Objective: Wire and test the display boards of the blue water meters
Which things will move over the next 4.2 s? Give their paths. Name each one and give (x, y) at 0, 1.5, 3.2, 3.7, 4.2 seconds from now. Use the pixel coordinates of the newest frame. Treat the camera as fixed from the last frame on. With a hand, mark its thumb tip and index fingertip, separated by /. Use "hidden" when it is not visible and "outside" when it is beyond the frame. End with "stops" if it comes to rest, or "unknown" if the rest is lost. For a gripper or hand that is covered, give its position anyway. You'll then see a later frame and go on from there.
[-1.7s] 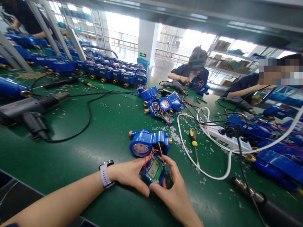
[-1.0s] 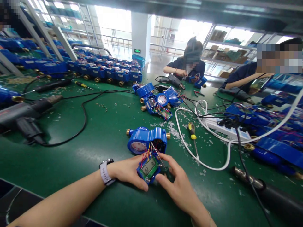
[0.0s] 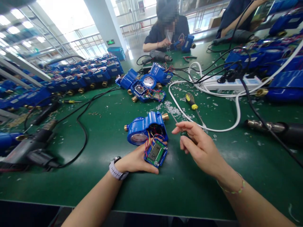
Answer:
display board in blue cover: (156, 153) (157, 168) (157, 171) stops
dark green-handled screwdriver: (182, 131) (176, 193) hidden hidden hidden
blue water meter body: (147, 129) (149, 136) stops
left hand: (160, 175)/(163, 141) (157, 196)/(170, 160) (160, 197)/(169, 160) (159, 198)/(168, 159) (159, 201)/(167, 161)
right hand: (182, 137)/(176, 126) (190, 199)/(176, 195) unknown

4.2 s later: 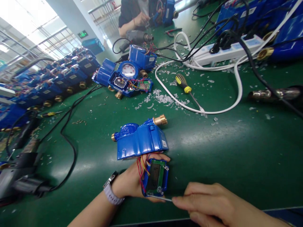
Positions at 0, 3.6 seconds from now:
left hand: (163, 212)/(165, 164) (138, 221)/(162, 157)

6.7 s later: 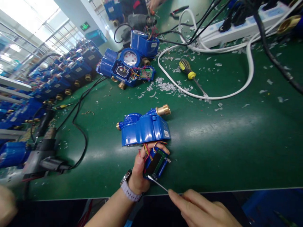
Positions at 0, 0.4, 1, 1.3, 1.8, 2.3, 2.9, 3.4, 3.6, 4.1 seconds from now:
display board in blue cover: (156, 165) (156, 164) (154, 163) (154, 161) (153, 161) (152, 160) (153, 159) stops
dark green-handled screwdriver: hidden (166, 189) (163, 186) (161, 186) (158, 186) (155, 186) (154, 184) (154, 185) (157, 185) (158, 184)
left hand: (144, 155)/(162, 148) (142, 154)/(160, 146) (138, 151)/(158, 145) (137, 150)/(158, 144) (136, 148)/(157, 144) (136, 149)/(156, 143) (137, 148)/(155, 142) stops

